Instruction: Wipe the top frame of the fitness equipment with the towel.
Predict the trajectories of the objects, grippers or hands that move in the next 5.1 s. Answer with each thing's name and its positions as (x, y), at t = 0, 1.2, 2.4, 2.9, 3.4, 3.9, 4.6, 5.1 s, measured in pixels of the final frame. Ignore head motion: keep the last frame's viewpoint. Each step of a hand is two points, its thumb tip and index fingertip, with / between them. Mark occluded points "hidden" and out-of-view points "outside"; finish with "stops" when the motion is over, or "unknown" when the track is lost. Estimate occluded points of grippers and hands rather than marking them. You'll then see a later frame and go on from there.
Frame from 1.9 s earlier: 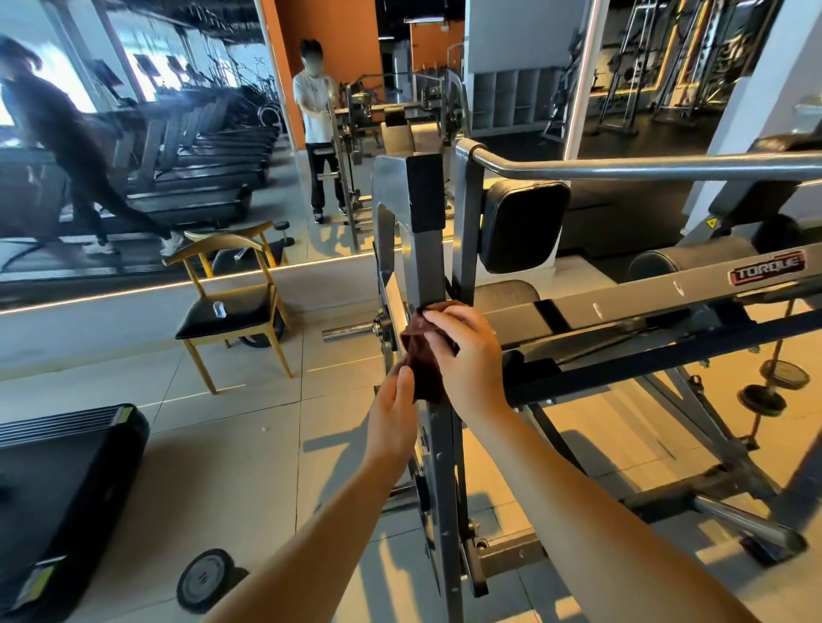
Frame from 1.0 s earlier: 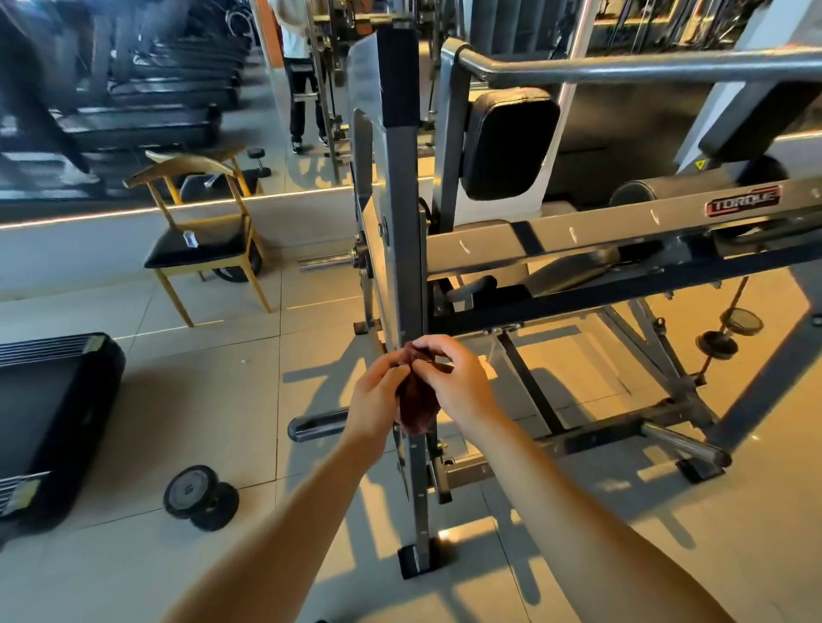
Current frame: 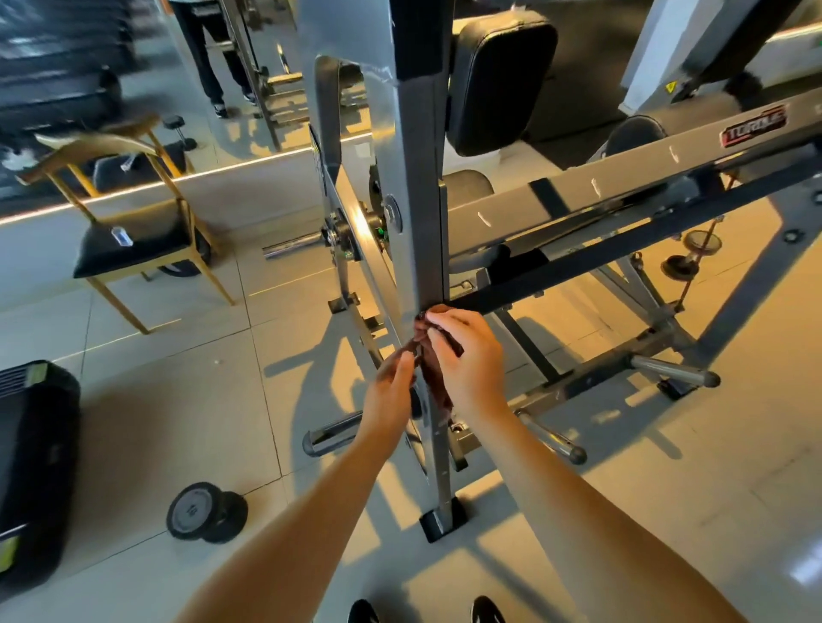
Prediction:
dark red towel: (432, 356) (423, 365) (438, 398) (436, 397) (430, 401) (439, 446) (464, 443) (441, 450)
left hand: (407, 353)/(423, 349) (411, 375)/(420, 369) (412, 389)/(436, 390) (415, 388)/(435, 381) (419, 394)/(424, 380) (424, 429)/(424, 412) (424, 452)/(425, 438) (428, 453)/(439, 444)
right hand: (437, 332)/(434, 315) (427, 360)/(423, 353) (438, 378)/(434, 372) (441, 377)/(435, 373) (434, 387)/(428, 382) (445, 430)/(438, 416) (471, 434)/(466, 421) (440, 450)/(435, 442)

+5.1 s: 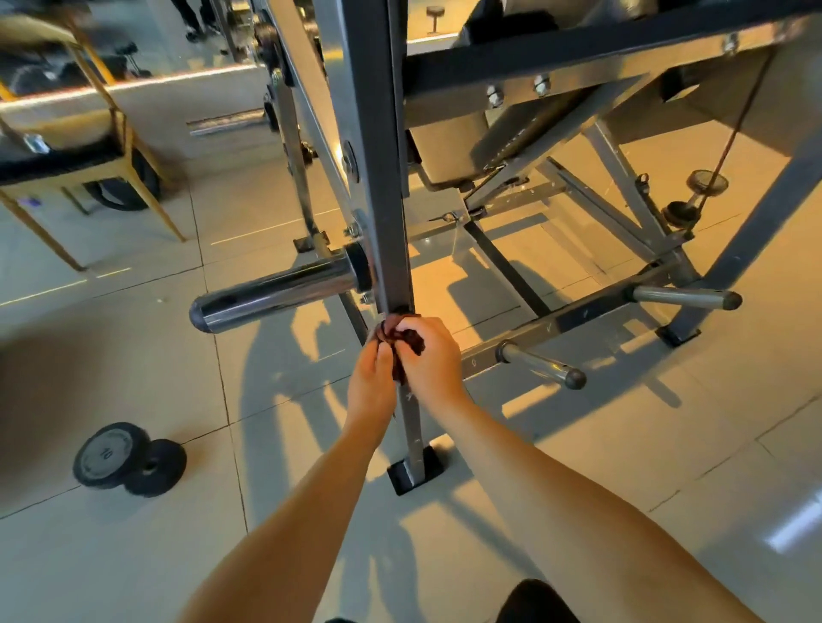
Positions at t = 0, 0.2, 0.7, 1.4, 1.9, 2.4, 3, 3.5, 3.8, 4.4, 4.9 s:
dark red towel: (399, 339) (412, 318) (395, 318) (396, 354) (394, 353) (393, 349) (400, 361) (410, 404) (411, 398) (412, 422) (410, 422)
left hand: (381, 342)/(397, 335) (385, 343)/(410, 338) (380, 345)/(408, 347) (380, 362)/(393, 339) (377, 361)/(386, 337) (375, 363)/(382, 337) (379, 375)/(384, 352) (390, 412)/(403, 407) (389, 413)/(404, 409) (393, 415)/(397, 399) (392, 417)/(399, 404)
right hand: (399, 340)/(392, 328) (417, 317)/(415, 301) (407, 322)/(401, 301) (404, 356)/(396, 341) (403, 355)/(395, 340) (406, 348)/(398, 331) (408, 359)/(402, 343) (415, 397)/(409, 389) (416, 386)/(414, 381) (417, 409)/(411, 404) (410, 409)/(408, 404)

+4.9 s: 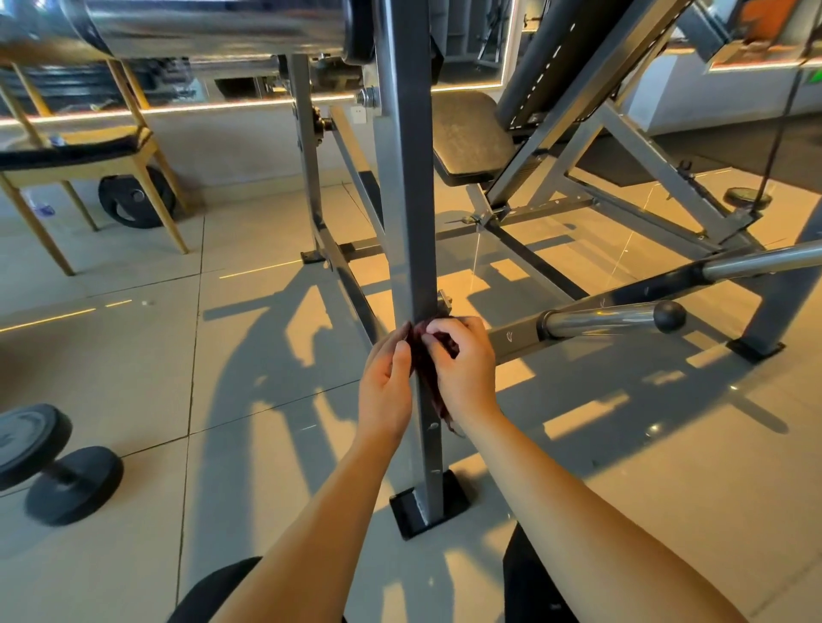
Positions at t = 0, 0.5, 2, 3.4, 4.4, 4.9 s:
dark red towel: (428, 357) (420, 360) (426, 345) (443, 434) (432, 439) (433, 451)
left hand: (401, 342)/(411, 321) (398, 361)/(409, 344) (402, 358)/(414, 344) (416, 436)/(422, 418) (413, 450)/(427, 437) (411, 450)/(422, 436)
right hand: (428, 336)/(425, 329) (426, 353)/(421, 347) (435, 331)/(427, 323) (445, 418)/(450, 406) (438, 427)/(442, 418) (439, 437)/(439, 429)

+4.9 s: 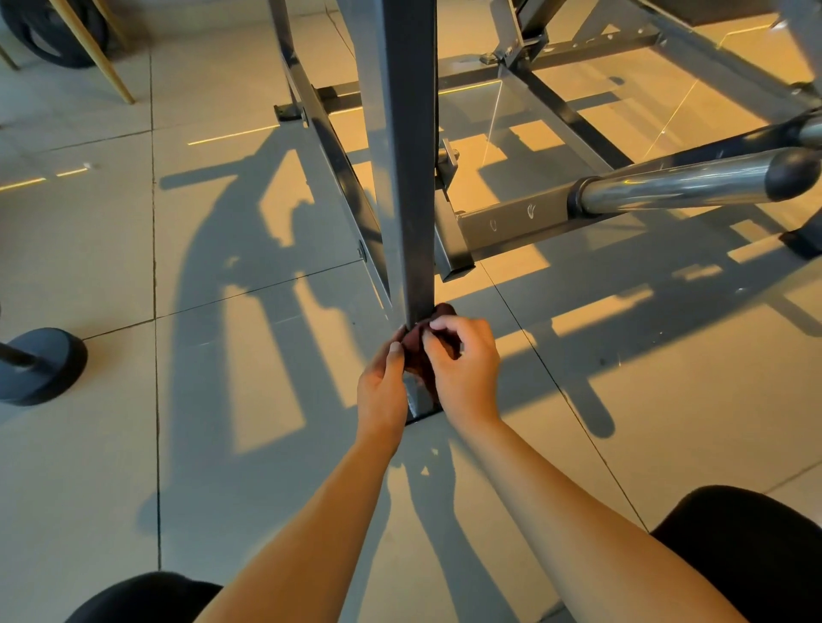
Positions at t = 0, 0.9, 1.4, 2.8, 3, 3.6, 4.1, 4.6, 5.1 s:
dark red towel: (421, 349) (421, 360) (419, 361) (460, 385) (429, 370) (431, 381) (429, 392) (431, 396) (392, 404)
left hand: (394, 346)/(409, 331) (396, 351)/(409, 330) (395, 351)/(411, 336) (405, 383)/(411, 370) (402, 382)/(418, 376) (405, 386)/(409, 370) (405, 387)/(415, 370) (409, 393)/(409, 373) (378, 404)/(385, 381)
right hand: (429, 333)/(430, 324) (425, 368)/(418, 368) (425, 355)/(416, 346) (475, 374)/(474, 354) (428, 366)/(435, 349) (432, 381)/(438, 365) (429, 383)/(435, 380) (428, 382)/(432, 379) (432, 385)/(427, 374)

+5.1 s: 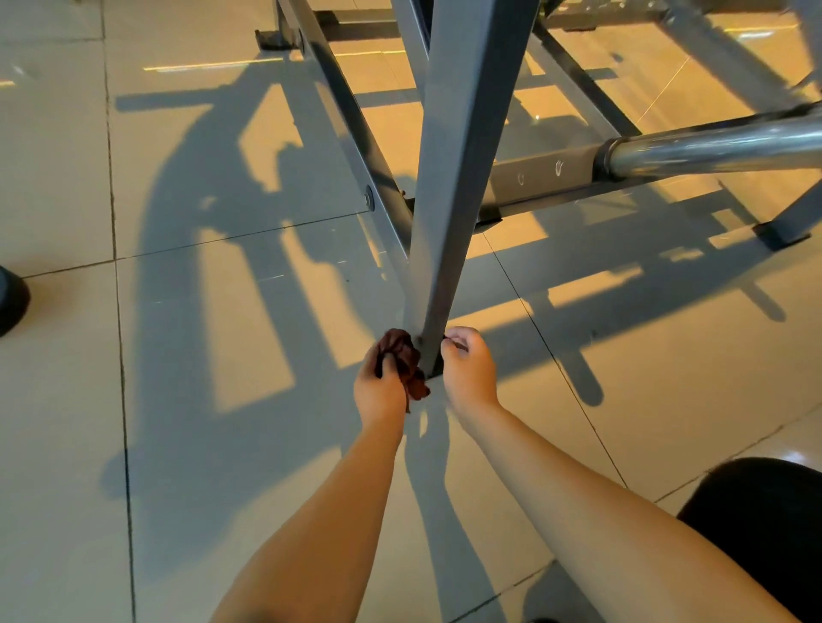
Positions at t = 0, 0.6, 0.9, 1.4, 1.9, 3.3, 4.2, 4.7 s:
dark red towel: (402, 361) (428, 335) (440, 330) (467, 303) (462, 288) (495, 302) (495, 201) (516, 171)
left hand: (388, 361)/(395, 337) (423, 322)/(415, 298) (430, 312)/(423, 287) (451, 310)/(431, 284) (443, 301)/(454, 286) (477, 286)/(447, 265) (502, 198)/(478, 151) (502, 186)/(469, 147)
right hand: (447, 343)/(442, 331) (447, 326)/(447, 308) (462, 310)/(452, 300) (486, 295)/(480, 284) (458, 304)/(458, 284) (497, 276)/(485, 263) (498, 194)/(478, 158) (512, 160)/(502, 121)

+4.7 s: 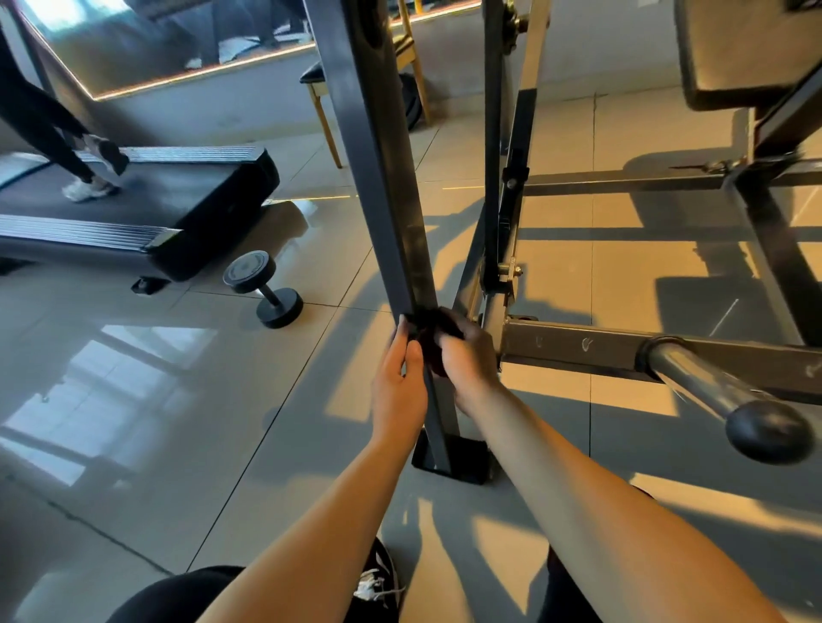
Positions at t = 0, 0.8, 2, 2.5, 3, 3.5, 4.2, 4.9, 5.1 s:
dark red towel: (433, 338) (433, 343) (418, 291) (416, 262) (406, 243) (409, 256) (412, 249) (384, 134) outside
left hand: (410, 344)/(405, 315) (407, 343)/(404, 321) (394, 286)/(387, 250) (383, 272)/(384, 253) (381, 270)/(378, 246) (378, 256)/(382, 237) (381, 265)/(388, 251) (354, 96)/(398, 119) outside
right hand: (435, 330)/(425, 306) (438, 331)/(429, 308) (426, 276)/(417, 248) (418, 248)/(411, 221) (410, 234)/(403, 203) (416, 242)/(404, 218) (415, 231)/(409, 208) (403, 87)/(391, 89) outside

